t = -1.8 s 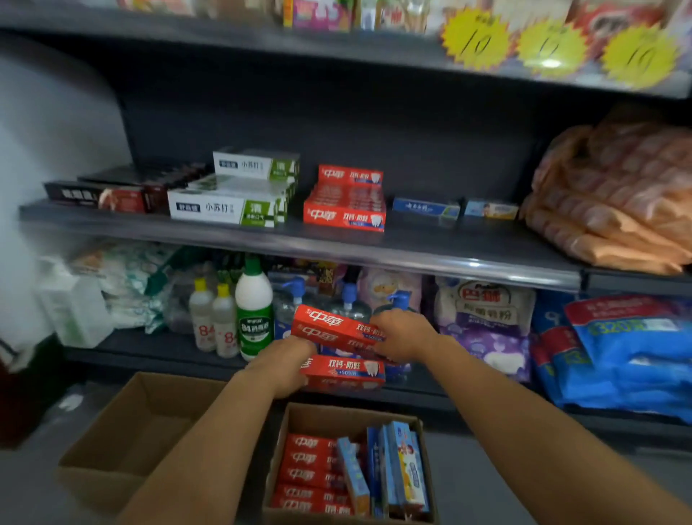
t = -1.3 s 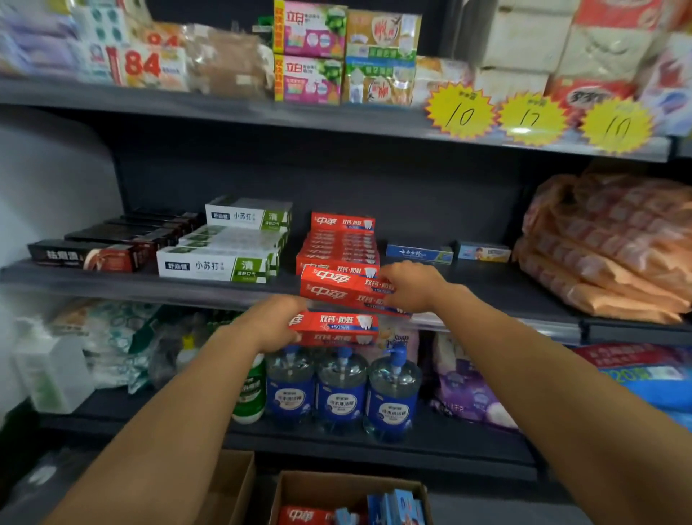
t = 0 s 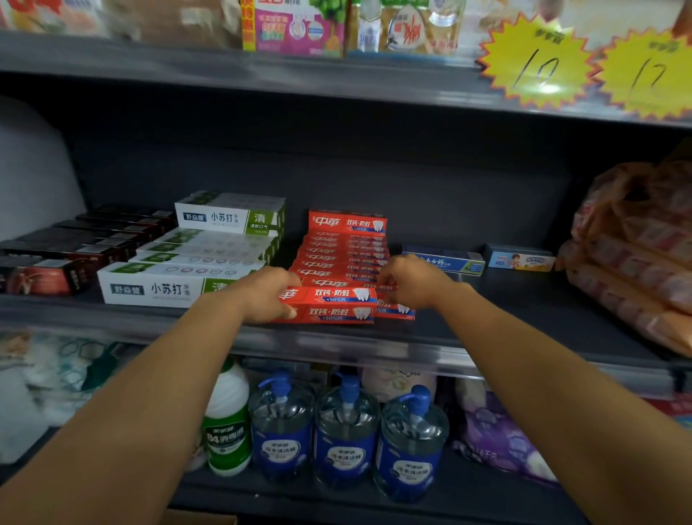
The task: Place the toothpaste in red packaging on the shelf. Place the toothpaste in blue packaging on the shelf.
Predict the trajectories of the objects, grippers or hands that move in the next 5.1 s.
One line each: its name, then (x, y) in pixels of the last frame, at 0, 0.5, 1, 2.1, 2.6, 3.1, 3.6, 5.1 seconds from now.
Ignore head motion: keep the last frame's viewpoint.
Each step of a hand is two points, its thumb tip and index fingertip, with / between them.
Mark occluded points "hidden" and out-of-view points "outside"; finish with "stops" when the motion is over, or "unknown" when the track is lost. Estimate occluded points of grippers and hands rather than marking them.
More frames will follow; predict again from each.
pair of red toothpaste boxes: (327, 304) (339, 307) (342, 309) (331, 307) stops
left hand: (298, 315)/(307, 293) (312, 310)/(322, 281) (316, 308)/(320, 276) (318, 494)/(331, 489) outside outside outside outside
right hand: (383, 298)/(376, 284) (394, 284)/(389, 273) (394, 285)/(391, 274) (419, 472)/(398, 464) outside outside outside outside

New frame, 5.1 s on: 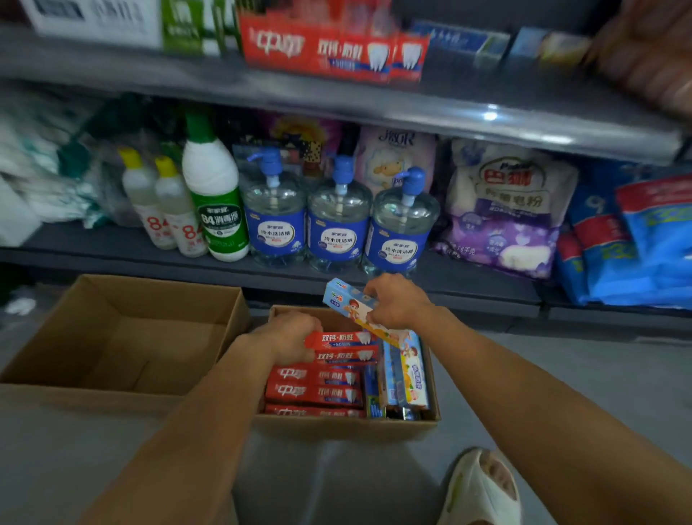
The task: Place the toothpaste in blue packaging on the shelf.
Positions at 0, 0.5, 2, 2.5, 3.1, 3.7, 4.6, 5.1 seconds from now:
pair of red toothpaste boxes: (341, 347) (349, 255) outside outside outside outside stops
light blue children's toothpaste box: (365, 313) (424, 198) outside outside outside outside (558, 55) (553, 50)
left hand: (317, 357)/(327, 339) (308, 252)/(323, 227) outside outside outside outside (493, 24)/(495, 20) (493, 25)/(493, 26)
right hand: (371, 314)/(366, 298) (443, 199)/(412, 172) outside outside outside outside (559, 45)/(549, 36) (566, 38)/(557, 28)

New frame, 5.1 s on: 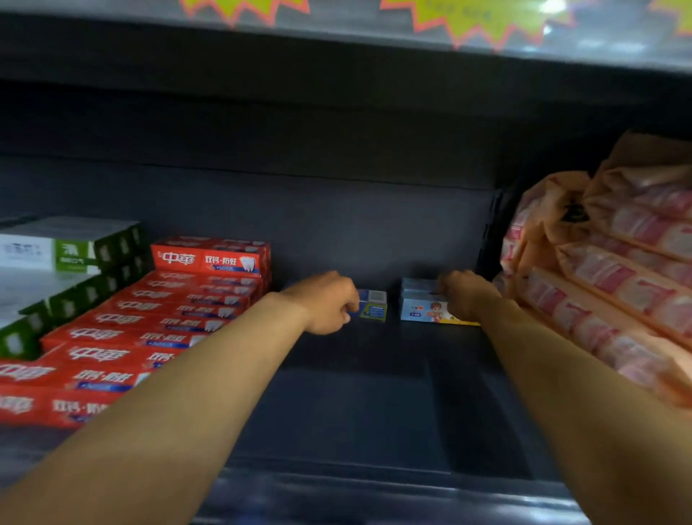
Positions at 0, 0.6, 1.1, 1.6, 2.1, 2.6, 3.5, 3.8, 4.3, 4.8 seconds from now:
left hand: (346, 314)/(353, 307) (276, 410)/(296, 391) outside outside outside outside outside outside outside outside
right hand: (450, 301)/(441, 287) (392, 379)/(365, 368) outside outside outside outside outside outside outside outside

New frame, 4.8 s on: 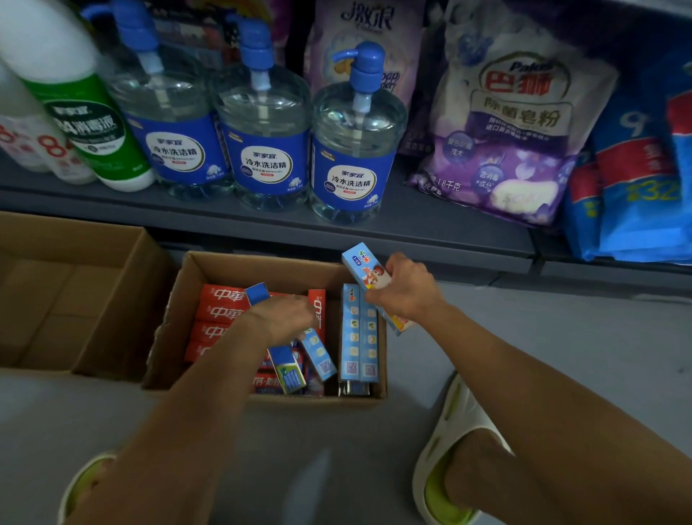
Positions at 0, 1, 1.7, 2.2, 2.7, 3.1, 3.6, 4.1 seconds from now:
light blue children's toothpaste box: (377, 287) (443, 261) outside outside outside outside outside outside
light blue children's toothpaste box: (315, 349) (328, 276) outside outside outside outside outside outside
left hand: (303, 333)/(315, 322) (298, 261)/(319, 247) outside outside outside outside outside outside
right hand: (363, 291)/(384, 271) (414, 280)/(441, 251) outside outside outside outside outside outside

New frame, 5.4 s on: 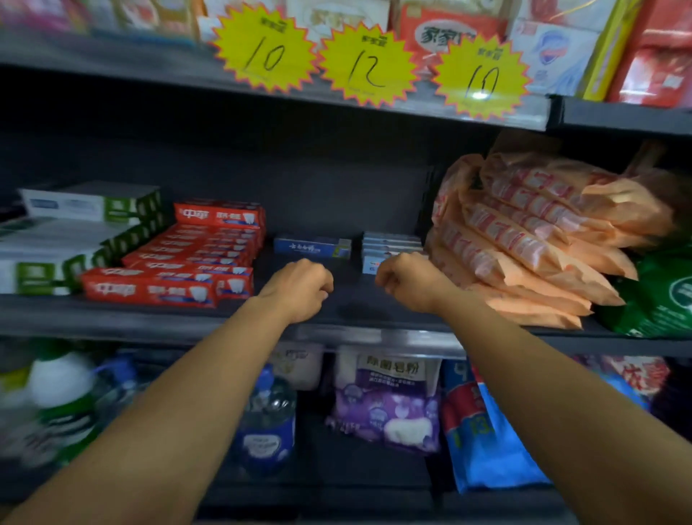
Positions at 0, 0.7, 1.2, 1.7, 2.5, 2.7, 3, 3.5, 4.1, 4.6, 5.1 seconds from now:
pair of dark blue toothpaste boxes: outside outside outside outside outside outside outside outside outside outside (199, 354)
light blue children's toothpaste box: outside outside outside outside outside outside outside outside outside (298, 408) (360, 305)
left hand: (321, 293)/(328, 288) outside outside outside outside outside outside outside outside (129, 449)/(146, 416) (223, 322)/(231, 301)
right hand: (396, 286)/(377, 288) outside outside outside outside outside outside outside outside (302, 415)/(288, 390) (368, 302)/(349, 287)

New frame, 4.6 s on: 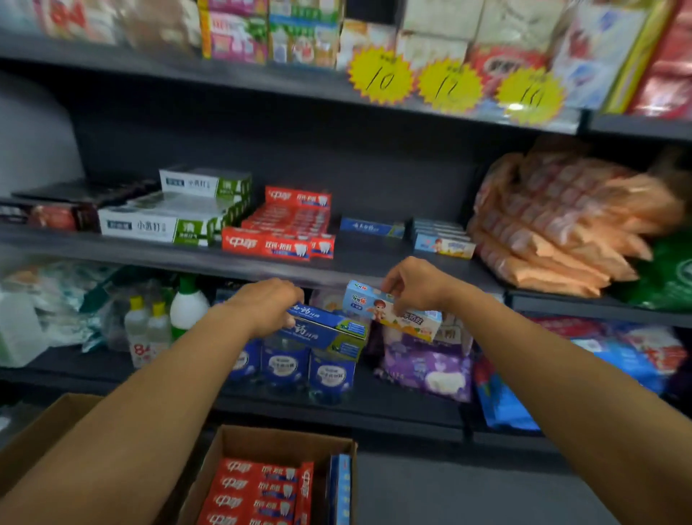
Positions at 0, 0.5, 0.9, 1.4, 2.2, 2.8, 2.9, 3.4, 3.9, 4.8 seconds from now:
pair of dark blue toothpaste boxes: (319, 329) (361, 259) (396, 244) (399, 244) (386, 238) (383, 229) (382, 228) stops
light blue children's toothpaste box: (393, 311) (426, 258) (455, 254) (448, 257) (442, 258) stops
left hand: (293, 321)/(297, 307) (338, 256)/(341, 245) (377, 241)/(378, 227) (384, 242)/(385, 231) (371, 237)/(369, 226) (369, 229)/(367, 220) (368, 228)/(366, 218) (366, 230)/(366, 218) (359, 230)/(366, 216) (360, 226)/(366, 216)
right hand: (398, 312)/(386, 298) (435, 253)/(420, 243) (461, 243)/(445, 235) (452, 241)/(438, 238) (443, 232)/(431, 225) (420, 219)/(409, 215) (416, 220)/(407, 216) (405, 225)/(398, 217) stops

